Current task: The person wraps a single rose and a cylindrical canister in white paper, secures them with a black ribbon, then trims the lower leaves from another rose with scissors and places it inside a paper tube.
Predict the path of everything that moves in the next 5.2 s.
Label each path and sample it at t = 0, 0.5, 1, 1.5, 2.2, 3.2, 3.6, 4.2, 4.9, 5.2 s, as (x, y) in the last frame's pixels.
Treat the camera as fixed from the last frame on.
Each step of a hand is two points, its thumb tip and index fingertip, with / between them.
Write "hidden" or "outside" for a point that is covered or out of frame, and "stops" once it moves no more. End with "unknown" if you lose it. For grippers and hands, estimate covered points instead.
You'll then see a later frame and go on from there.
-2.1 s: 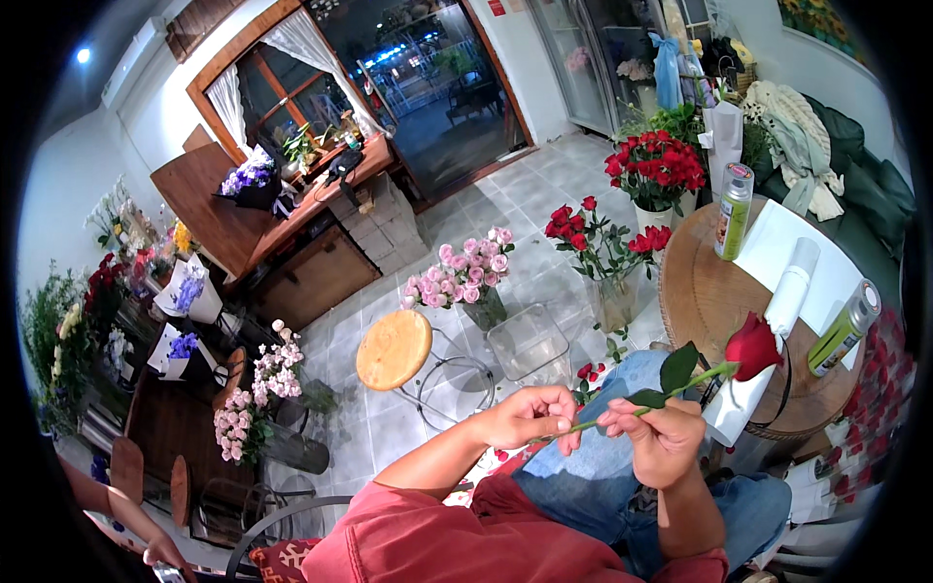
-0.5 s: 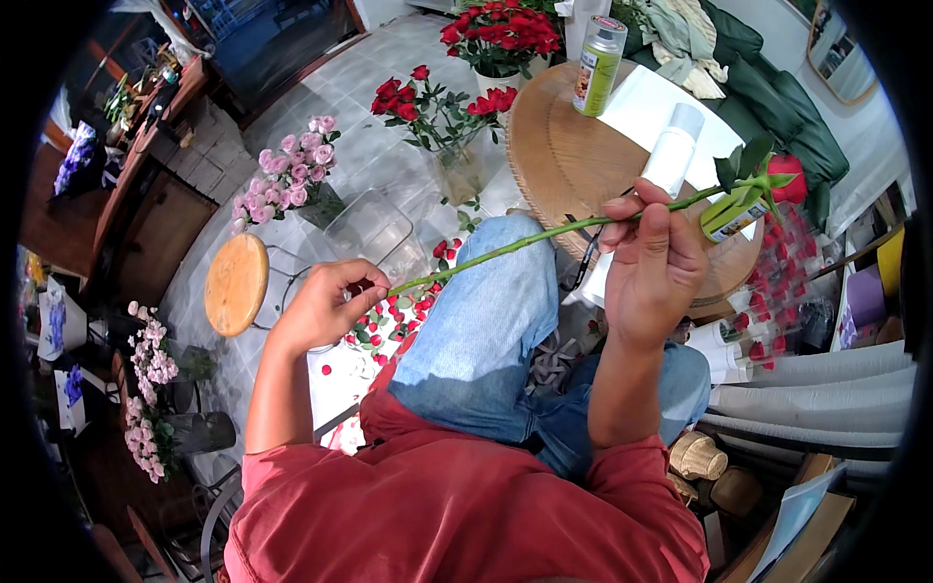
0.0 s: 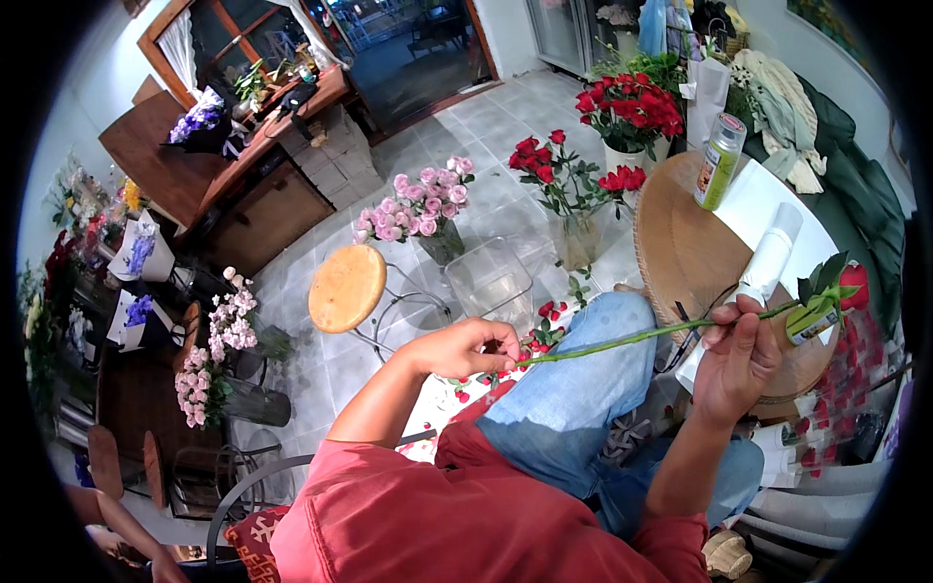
long-stemmed red rose: (692, 325) (693, 321) (703, 329) (625, 262) (436, 192) (525, 300) (583, 375) (607, 320) hidden hidden
white paper flower sleeve with black ribbon: (755, 284) (755, 284) (755, 284) (755, 284) (729, 296) (638, 381) (632, 399) (643, 377) (790, 197) (784, 186)
left hand: (510, 367)/(511, 362) (503, 357)/(505, 354) (450, 324)/(451, 320) (568, 320)/(569, 312) (432, 193)/(456, 176) unknown
right hand: (753, 324)/(741, 296) (744, 319)/(732, 294) (731, 323)/(716, 306) (616, 359)/(636, 316) (729, 265)/(768, 279) (650, 395)/(701, 365) (654, 393)/(697, 372) (647, 389)/(697, 365) (757, 241)/(825, 206) (754, 220)/(818, 199)

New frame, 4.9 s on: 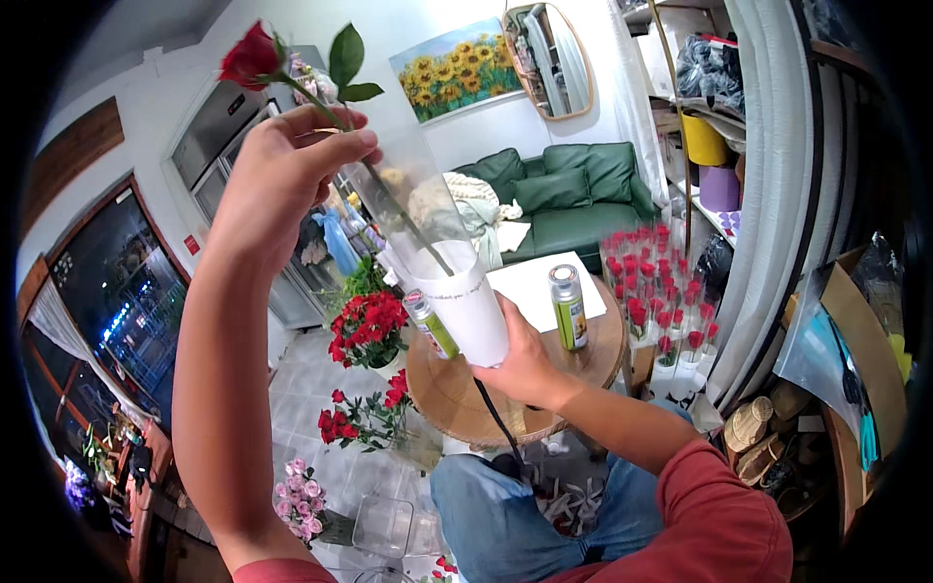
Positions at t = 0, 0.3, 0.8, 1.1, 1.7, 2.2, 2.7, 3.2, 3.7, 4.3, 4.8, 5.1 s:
long-stemmed red rose: (347, 143) (404, 179) (437, 217) (465, 175) (465, 159) (468, 209) (496, 280) (495, 299) (523, 451) (528, 449) (519, 449) (519, 449)
white paper flower sleeve with black ribbon: (466, 309) (463, 301) (469, 297) (489, 276) (484, 279) (492, 309) (517, 350) (521, 359) (517, 358) stops
left hand: (371, 139)/(365, 123) (397, 148)/(385, 144) (388, 142)/(377, 136) (440, 340)/(441, 343) (511, 400)/(503, 407) (515, 436)/(507, 449) (530, 466)/(519, 477) (533, 465)/(529, 469) (523, 470)/(530, 474) (530, 472)/(530, 471) (442, 474)/(419, 452) (447, 471)/(418, 452)
right hand: (471, 357)/(486, 288) (465, 343)/(485, 283) (466, 340)/(487, 279) (474, 306)/(505, 243) (459, 284)/(489, 232) (467, 306)/(487, 271) (498, 347)/(509, 335) (499, 349)/(529, 322) (498, 347)/(525, 325) (526, 363)/(543, 336) (645, 462)/(656, 436) (855, 368)/(865, 361)

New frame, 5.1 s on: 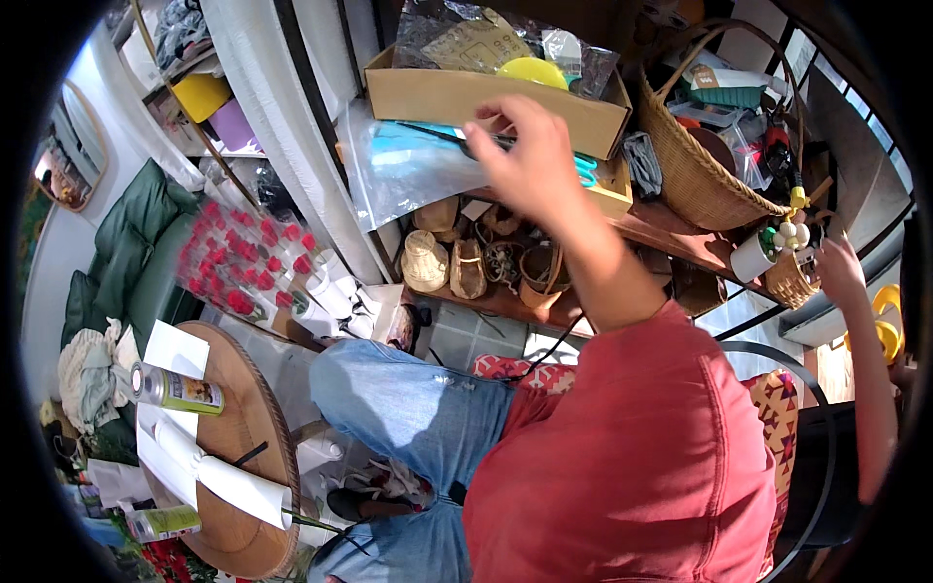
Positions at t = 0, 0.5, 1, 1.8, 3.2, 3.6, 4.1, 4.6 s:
long-stemmed red rose: (309, 522) (309, 522) (309, 522) hidden (319, 515) (327, 514) (312, 510) (313, 511)
teal-handled scissors: (580, 166) (534, 160) (555, 142) (338, 378) (323, 552) stops
left hand: (330, 577)/outside (337, 579)/outside (365, 579)/(344, 580) (428, 492)/(409, 477) (383, 555)/(373, 540) (388, 549)/(381, 541) (394, 548)/(385, 539) (397, 549)/(389, 540)
right hand: (471, 132)/(482, 115) (553, 190)/(562, 156) (620, 142)/(582, 121) (415, 377)/(386, 344) (340, 518)/(333, 513) (346, 515)/(338, 511) (341, 511)/(336, 509) (353, 515)/(354, 516)

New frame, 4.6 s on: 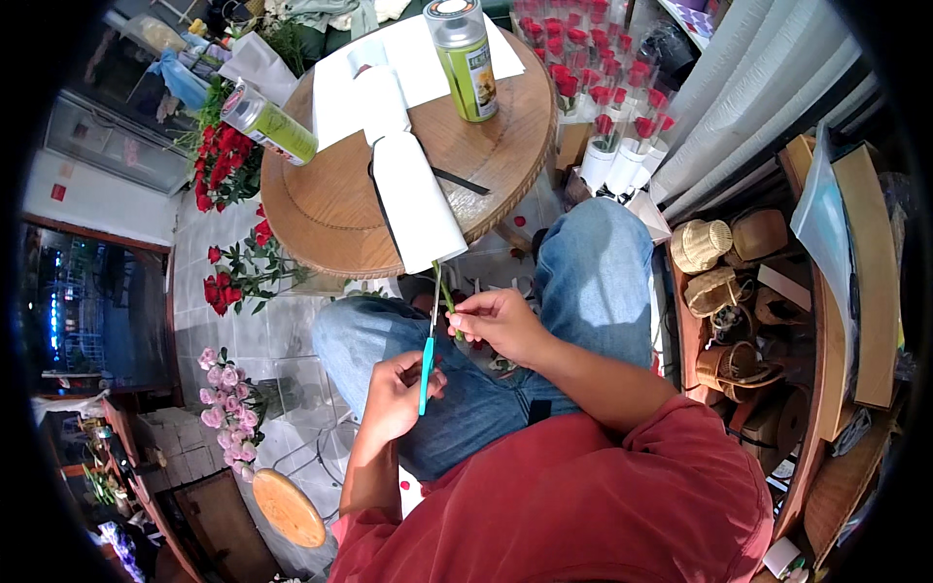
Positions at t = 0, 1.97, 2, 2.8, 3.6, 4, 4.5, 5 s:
teal-handled scissors: (430, 347) (846, 357) (846, 357) hidden hidden hidden hidden hidden
small clear flower water tube: hidden hidden hidden hidden (341, 370) (311, 406) (306, 401) hidden
small water tube cap: hidden hidden hidden hidden hidden (313, 397) (309, 394) (283, 364)
left hand: (438, 381)/(441, 366) (497, 402)/(495, 368) (490, 398)/(487, 364) (333, 398)/(331, 390) (348, 372)/(341, 367) (319, 401)/(303, 398) (312, 400)/(303, 397) (343, 377)/(339, 365)
right hand: (453, 320)/(448, 319) (748, 317)/(754, 305) (719, 299)/(724, 292) (389, 444)/(382, 438) (281, 341)/(288, 337) (314, 399)/(315, 393) (308, 397)/(311, 393) (281, 366)/(282, 364)

